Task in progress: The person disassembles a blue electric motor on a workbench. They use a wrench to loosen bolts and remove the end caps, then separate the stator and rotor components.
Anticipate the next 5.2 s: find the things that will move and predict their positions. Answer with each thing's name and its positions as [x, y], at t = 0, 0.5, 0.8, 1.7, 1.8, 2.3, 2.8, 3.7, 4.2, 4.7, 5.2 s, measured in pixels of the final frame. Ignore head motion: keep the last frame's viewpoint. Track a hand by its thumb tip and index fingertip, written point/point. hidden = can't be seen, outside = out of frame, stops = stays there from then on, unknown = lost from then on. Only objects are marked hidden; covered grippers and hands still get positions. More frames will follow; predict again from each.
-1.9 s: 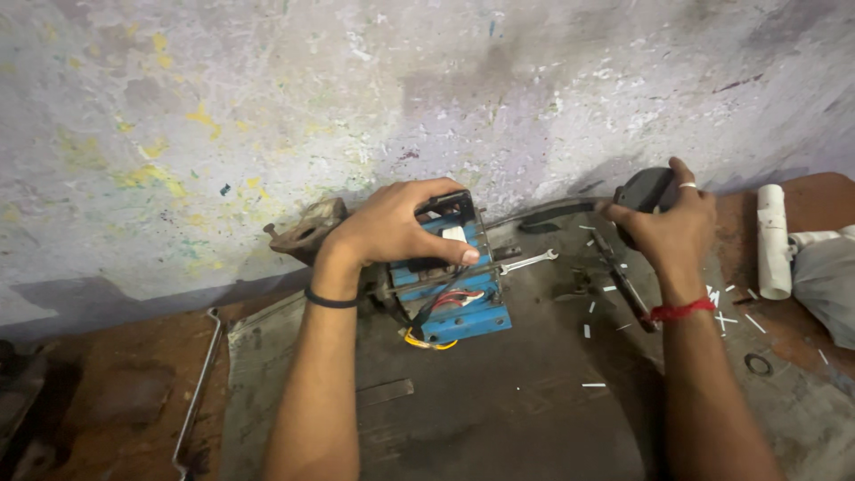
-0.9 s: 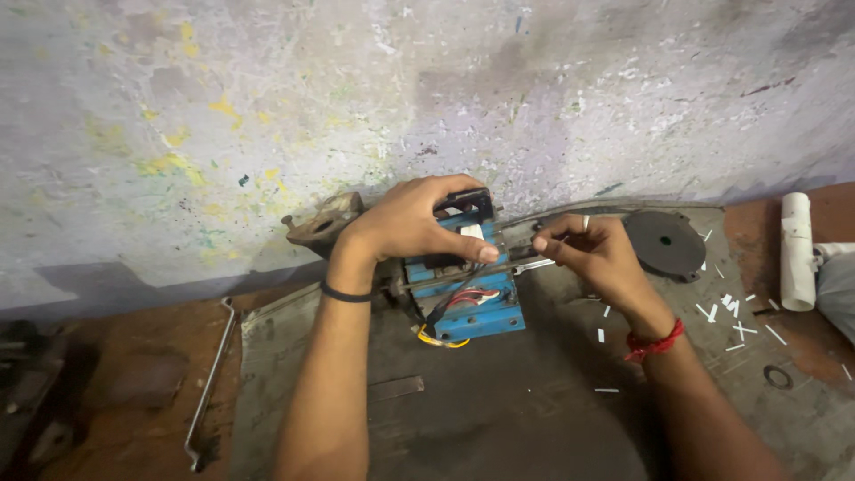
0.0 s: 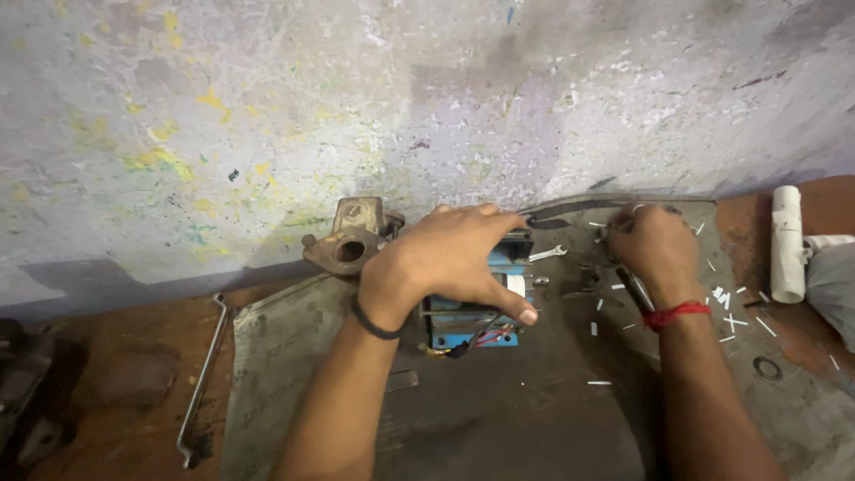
blue motor stator housing: [477, 297] [455, 281] [455, 281] [455, 281] [455, 281] [452, 276] [454, 276] [458, 273] [469, 269] [483, 286] [483, 287]
rotor and pump head assembly: [363, 251] [396, 283] [370, 275] [371, 275] [374, 274] [376, 272] [375, 273] [376, 274] [386, 281] [393, 292] [394, 295]
long steel rod: [633, 287] [628, 292] [623, 296] [596, 318] [516, 384] [473, 437] [566, 322] [583, 245] [580, 242] [594, 274] [579, 269]
left hand: [522, 318]/[516, 224] [437, 225]/[421, 202] [367, 198]/[384, 199] [359, 188]/[385, 186] [361, 190]/[383, 186] [370, 192]/[385, 187] [372, 189]/[388, 182] [375, 188]/[378, 182] [398, 199]/[375, 192] [437, 261]/[423, 200] [459, 267]/[454, 206]
right hand: [610, 227]/[618, 222] [603, 236]/[611, 227] [606, 237]/[613, 227] [549, 287]/[554, 287] [468, 392]/[468, 371] [459, 474]/[462, 458] [539, 364]/[532, 360] [542, 265]/[541, 262] [537, 251]/[537, 247] [560, 212]/[556, 233] [665, 175]/[632, 205]

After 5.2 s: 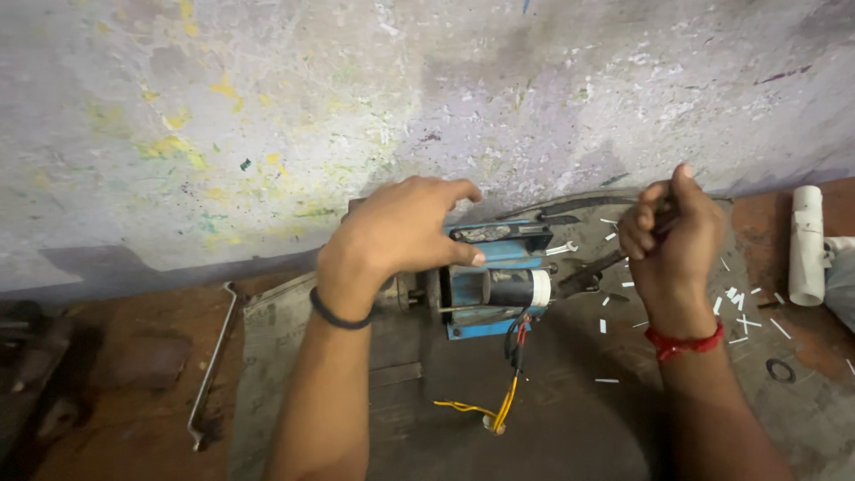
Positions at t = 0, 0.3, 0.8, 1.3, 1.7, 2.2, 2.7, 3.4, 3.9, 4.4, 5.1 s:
blue motor stator housing: [497, 282] [492, 275] [477, 268] [474, 266] [475, 267] [475, 267] [481, 264] [496, 259] [492, 256] [490, 255] [570, 234]
rotor and pump head assembly: [407, 287] [409, 276] [398, 267] [394, 269] [393, 268] [396, 270] [400, 273] [411, 270] [410, 263] [407, 257] [405, 253]
long steel rod: [598, 267] [599, 268] [642, 324] [598, 328] stops
left hand: [474, 261]/[470, 198] [459, 249]/[455, 214] [432, 233]/[434, 204] [433, 232]/[433, 203] [434, 232]/[436, 203] [452, 231]/[451, 200] [474, 223]/[475, 199] [495, 208]/[502, 179] [505, 179]/[488, 173] [430, 180]/[410, 154] [398, 174]/[386, 156]
right hand: [691, 173]/[655, 203] [673, 183]/[656, 203] [564, 254]/[562, 278] [520, 320]/[538, 188] [507, 329]/[515, 194] [502, 315]/[517, 198] [511, 314]/[520, 194] [516, 310]/[534, 186] [521, 302]/[529, 193] [510, 303]/[534, 187] [592, 270]/[613, 158]

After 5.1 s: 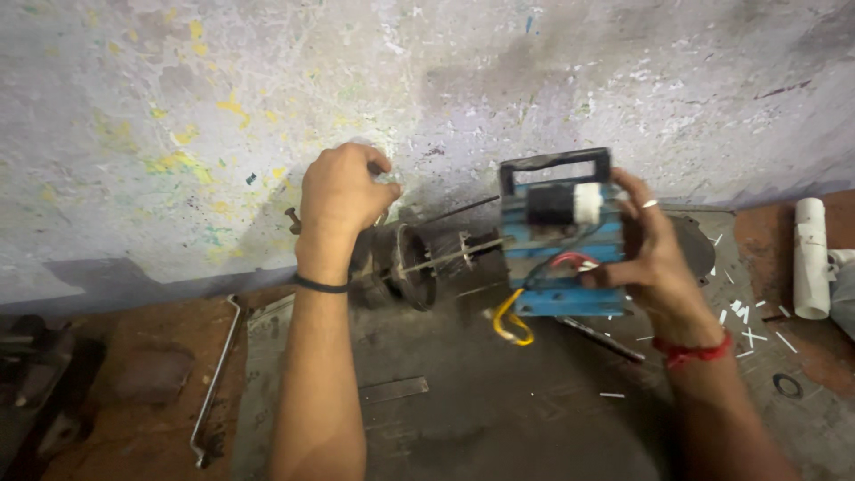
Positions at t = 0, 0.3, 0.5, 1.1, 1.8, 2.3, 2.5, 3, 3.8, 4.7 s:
blue motor stator housing: [562, 243] [636, 211] [683, 189] [581, 264] [525, 298] [429, 315] hidden [89, 338] [121, 368] [121, 368]
rotor and pump head assembly: [405, 265] [408, 255] [413, 254] [411, 256] [424, 259] stops
black round end cap: [692, 247] [692, 247] [692, 247] [692, 247] [692, 247] [692, 247] [692, 247] [692, 247] [663, 248] [660, 213]
left hand: [397, 189]/[386, 172] [412, 189]/[399, 171] [412, 176]/[393, 166] [418, 178]/[396, 168] [537, 198]/[523, 187] [456, 225]/[444, 192] [222, 196]/[187, 171] [37, 262]/outside [128, 203]/[44, 215] [485, 207]/[469, 165]
right hand: [585, 277]/[601, 170] [674, 249]/[673, 167] [723, 235]/[715, 166] [657, 276]/[639, 229] [566, 330]/[537, 215] [538, 348]/[542, 219] [577, 294]/[571, 217] [595, 270]/[577, 236] [636, 231]/[706, 204] [671, 200]/[680, 170]

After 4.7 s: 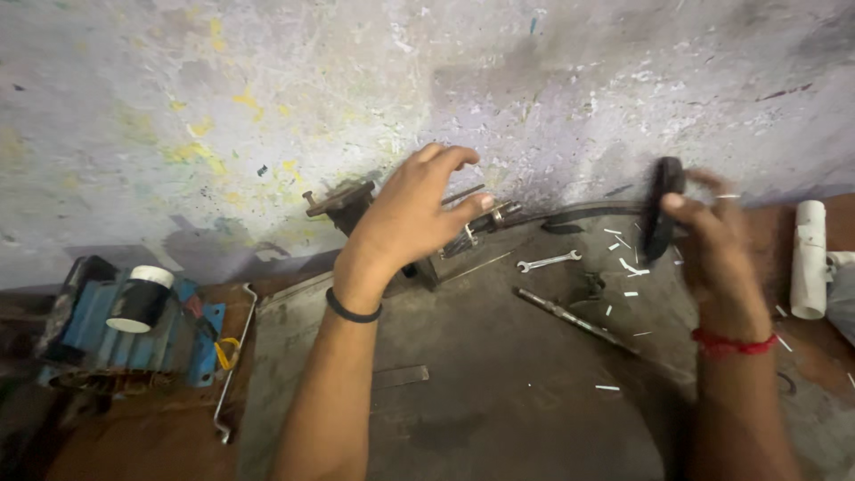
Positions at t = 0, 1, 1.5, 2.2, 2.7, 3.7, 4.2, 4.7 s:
blue motor stator housing: [131, 330] [131, 330] [131, 330] [131, 330] [131, 330] [285, 366] [387, 371] [357, 344]
black round end cap: [661, 210] [603, 243] [589, 247] [548, 275] [483, 346] [503, 339] stops
small white insulation strip: hidden [560, 247] [532, 427] stops
small white insulation strip: hidden [587, 296] [583, 302] [518, 331] hidden hidden hidden hidden
left hand: [488, 201]/[473, 159] [568, 255]/[559, 240] [565, 314]/[581, 293] [505, 342]/[533, 267] [169, 260]/[42, 268] [225, 300]/[197, 314] [349, 306]/[334, 310] [372, 256]/[350, 247]
right hand: [670, 196]/[683, 168] [666, 198]/[570, 208] [647, 200]/[563, 215] [571, 272]/[528, 232] [486, 382]/[466, 306] [523, 384]/[494, 279] [472, 431]/[432, 312] [471, 312]/[459, 283]

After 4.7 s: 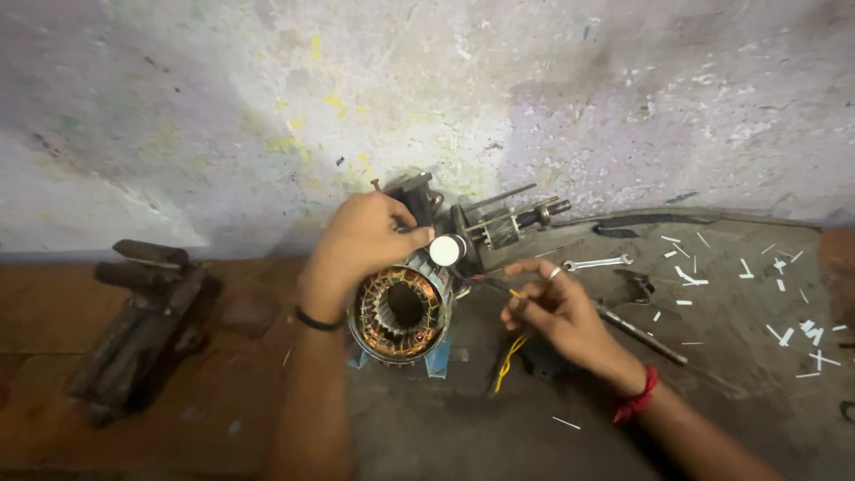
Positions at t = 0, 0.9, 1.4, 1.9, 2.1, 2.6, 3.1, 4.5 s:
blue motor stator housing: [401, 307] [397, 305] [395, 307] [395, 306] [396, 304] [399, 304] [400, 306] [260, 268]
left hand: [427, 237]/[409, 228] [406, 233]/[419, 234] [399, 233]/[414, 233] [396, 232]/[414, 232] [395, 229]/[413, 232] [396, 231]/[414, 233] [397, 232]/[414, 233] [224, 228]/[182, 222]
right hand: [514, 301]/[506, 273] [427, 317]/[416, 290] [401, 365]/[393, 329] [404, 354]/[391, 329] [415, 331]/[401, 312] [411, 341]/[400, 296] [412, 351]/[402, 318] [534, 243]/[522, 256]

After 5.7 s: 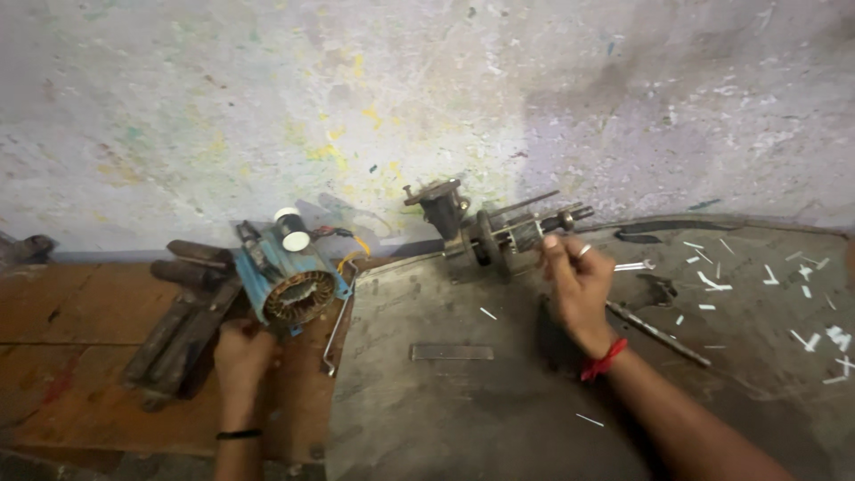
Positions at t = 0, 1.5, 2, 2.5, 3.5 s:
left hand: [264, 325]/[247, 321] [264, 329]/[260, 331] [259, 324]/[265, 331] [247, 327]/[245, 332] [529, 234]/[530, 257]
right hand: [552, 239]/[539, 253] [599, 219]/[580, 238] [596, 224]/[576, 237] [594, 221]/[577, 241] [561, 253]/[559, 232]

